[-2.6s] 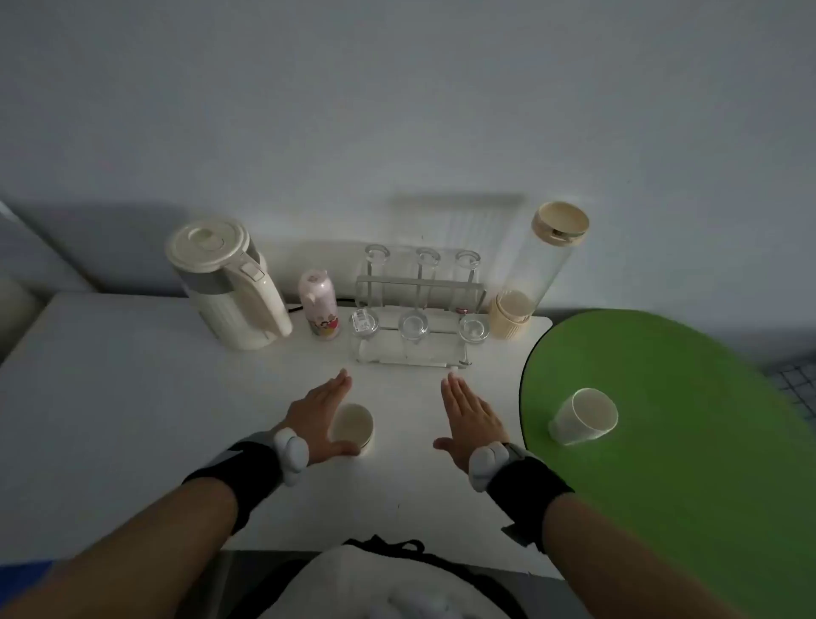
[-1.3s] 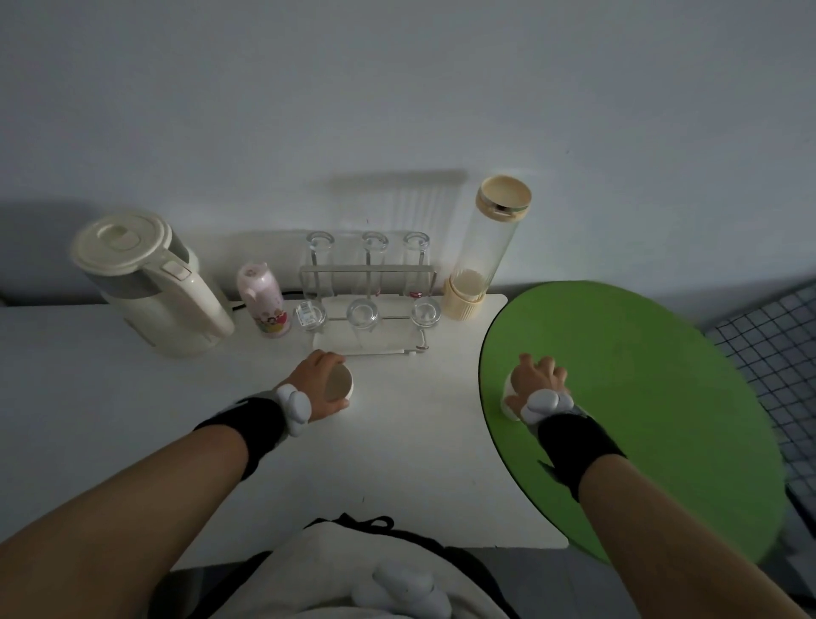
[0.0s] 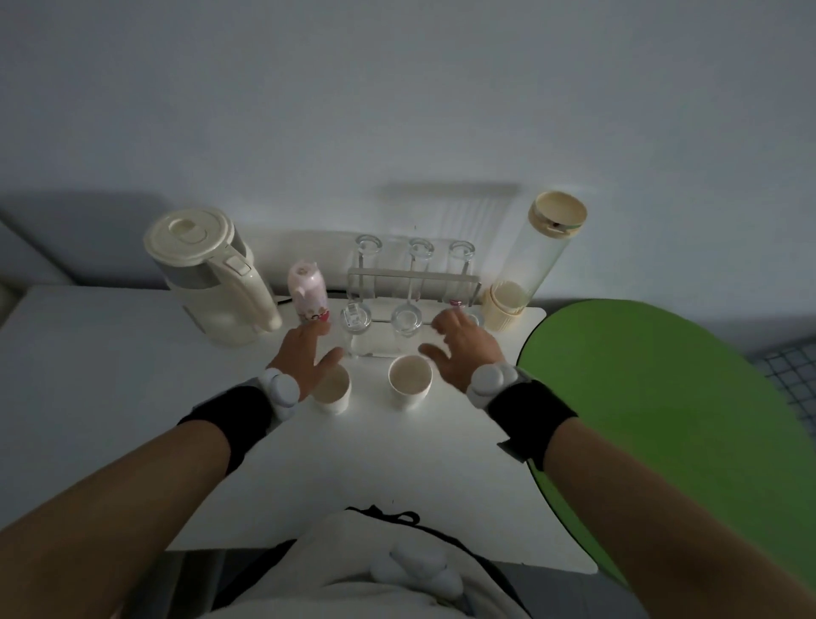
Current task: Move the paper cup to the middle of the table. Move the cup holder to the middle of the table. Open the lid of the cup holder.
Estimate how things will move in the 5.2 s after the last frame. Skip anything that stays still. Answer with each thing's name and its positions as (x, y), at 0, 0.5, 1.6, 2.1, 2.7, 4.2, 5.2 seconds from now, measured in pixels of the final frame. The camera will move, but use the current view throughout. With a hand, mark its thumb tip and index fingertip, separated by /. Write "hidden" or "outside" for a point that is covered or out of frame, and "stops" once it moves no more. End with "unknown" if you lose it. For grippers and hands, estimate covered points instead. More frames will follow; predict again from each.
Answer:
clear tube cup holder with beige hinged lid: (532, 264) (532, 264) (538, 335) (459, 413) (362, 415) (350, 416) (351, 415)
left hand: (342, 351)/(327, 330) (457, 276)/(445, 247) (557, 316)/(530, 259) (476, 410)/(478, 331) (353, 412)/(369, 338) (359, 338)/(357, 332) (336, 360)/(357, 330)
right hand: (421, 346)/(436, 326) (537, 263)/(587, 240) (520, 330)/(560, 289) (473, 414)/(486, 344) (373, 418)/(379, 335) (362, 416)/(360, 395) (368, 408)/(372, 395)

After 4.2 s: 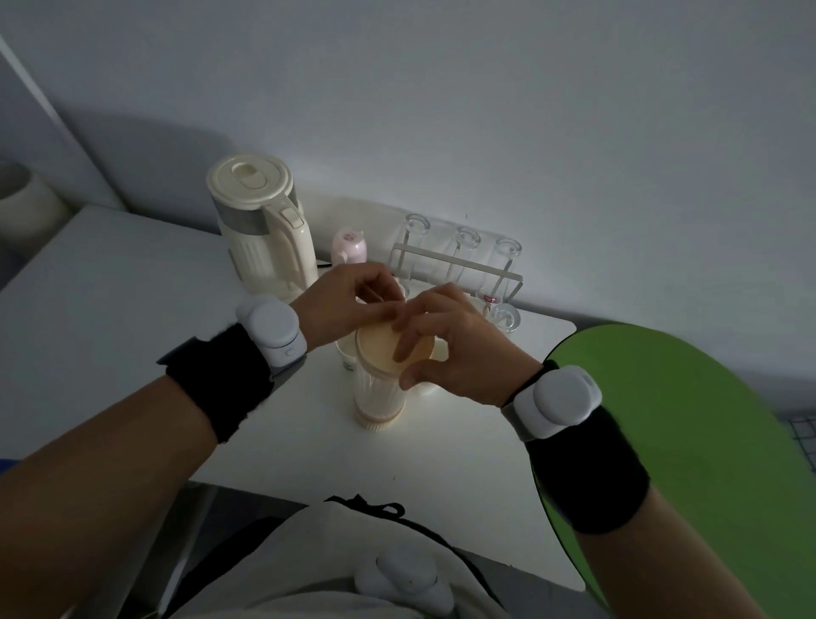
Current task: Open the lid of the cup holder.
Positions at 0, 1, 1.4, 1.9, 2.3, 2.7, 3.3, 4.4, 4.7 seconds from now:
left hand: (405, 306)/(404, 301) (379, 323)/(405, 297) (392, 385)/(410, 298) (394, 380)/(403, 300) (393, 382)/(403, 301) (381, 382)/(403, 306) (378, 383)/(397, 299) (387, 395)/(408, 318) (387, 395)/(403, 323)
right hand: (397, 380)/(398, 361) (404, 374)/(410, 364) (405, 375)/(408, 362) (402, 373)/(408, 362) (401, 374)/(406, 365) (415, 383)/(416, 353) (428, 290)/(431, 312) (449, 319)/(450, 330) (451, 355)/(462, 348)

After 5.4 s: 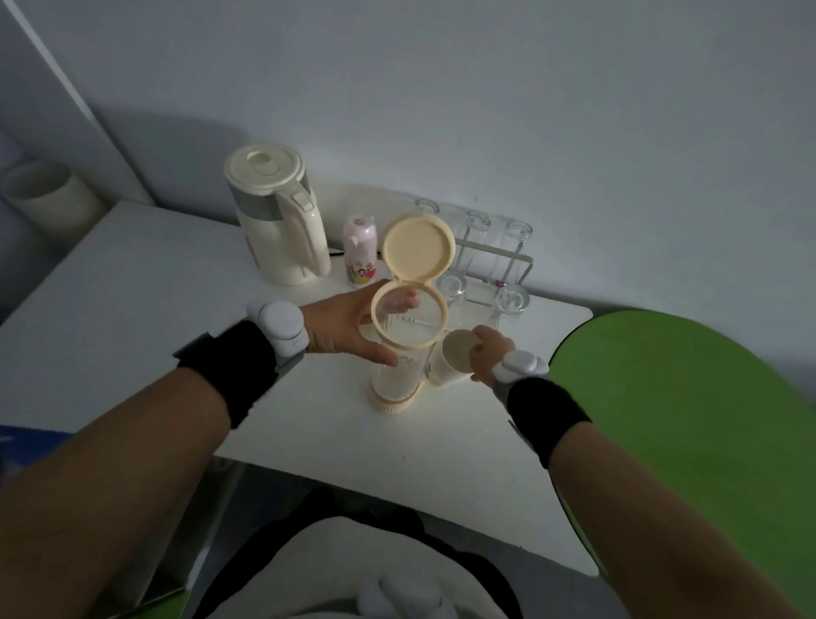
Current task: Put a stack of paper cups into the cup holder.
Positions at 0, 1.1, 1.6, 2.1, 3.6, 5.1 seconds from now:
tall stack of white paper cups: (453, 357) (380, 267) (403, 272) (404, 252) (387, 270) (405, 325)
left hand: (393, 362)/(411, 298) (416, 304)/(416, 214) (434, 322)/(435, 219) (430, 318)/(441, 229) (420, 331)/(433, 241) (428, 341)/(424, 262)
right hand: (481, 356)/(467, 347) (478, 211)/(471, 236) (474, 219)/(466, 241) (467, 221)/(464, 248) (454, 229)/(459, 252) (444, 251)/(443, 256)

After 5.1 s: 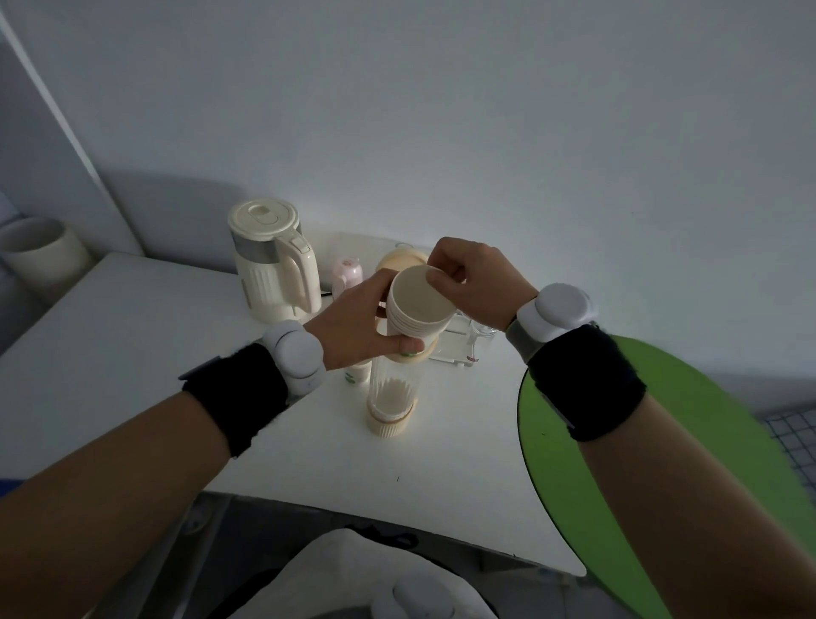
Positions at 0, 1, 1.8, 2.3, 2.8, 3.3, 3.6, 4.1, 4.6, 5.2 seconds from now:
tall stack of white paper cups: (418, 310) (416, 313) (414, 316) (410, 316) (410, 323) (407, 328) (401, 328) (404, 335) (390, 392) (390, 392)
left hand: (423, 345)/(415, 283) (419, 349)/(409, 294) (410, 346)/(408, 287) (413, 341)/(408, 282) (410, 346)/(410, 294) (399, 355)/(387, 297) (408, 363)/(391, 301) (408, 366)/(394, 305) (404, 373)/(389, 308) (401, 368)/(383, 311)
right hand: (432, 272)/(431, 276) (426, 276)/(423, 279) (419, 282)/(417, 284) (419, 286)/(421, 284) (420, 293)/(417, 292) (419, 296)/(418, 293) (412, 297)/(415, 299) (419, 303)/(422, 298) (419, 309)/(419, 303) (422, 318)/(441, 308)

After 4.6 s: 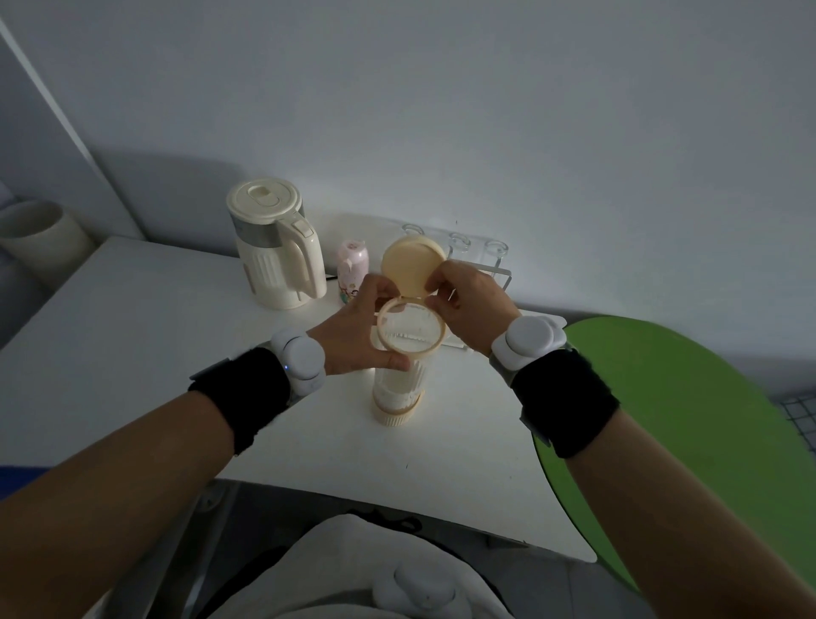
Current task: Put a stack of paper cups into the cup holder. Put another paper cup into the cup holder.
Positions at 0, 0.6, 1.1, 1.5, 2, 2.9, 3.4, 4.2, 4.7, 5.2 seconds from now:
tall stack of white paper cups: (399, 385) (399, 385) (413, 375) (434, 359) stops
short stack of white paper cups with green print: (369, 355) (369, 355) (369, 355) (369, 355) (369, 355) (369, 336) (381, 325) (445, 203) (495, 243) (478, 262)
clear tube cup holder with beige hinged lid: (403, 366) (404, 364) (419, 349) (442, 336) stops
left hand: (413, 365)/(398, 296) (411, 359)/(391, 299) (433, 340)/(423, 282) (460, 329)/(454, 272) (394, 306)/(399, 280) (375, 360)/(357, 317) (390, 340)/(369, 308) (422, 232)/(405, 171) (485, 286)/(479, 220) (471, 293)/(462, 232)
right hand: (429, 297)/(429, 291) (432, 307)/(453, 296) (419, 335)/(445, 285) (433, 328)/(472, 275) (432, 323)/(468, 275) (431, 323)/(469, 276) (431, 324)/(467, 276) (436, 329)/(470, 270) (447, 301)/(474, 231) (435, 307)/(469, 254)

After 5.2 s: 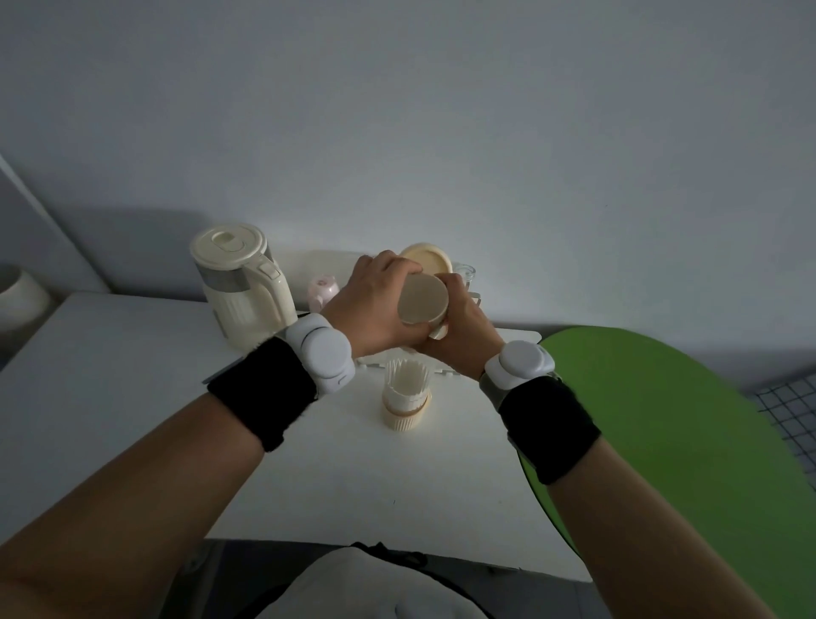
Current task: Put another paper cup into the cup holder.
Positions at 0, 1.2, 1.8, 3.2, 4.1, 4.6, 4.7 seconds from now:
short stack of white paper cups with green print: (422, 304) (425, 321) stops
left hand: (434, 323)/(421, 264) (439, 334)/(425, 276) (434, 341)/(429, 286) (433, 340)/(429, 292) (438, 337)/(432, 284) (431, 341)/(428, 291) (432, 342)/(428, 292)
right hand: (401, 340)/(431, 284) (412, 344)/(437, 289) (416, 349)/(436, 290) (423, 353)/(439, 294) (414, 343)/(432, 288) (417, 348)/(433, 293) (419, 350)/(431, 292)

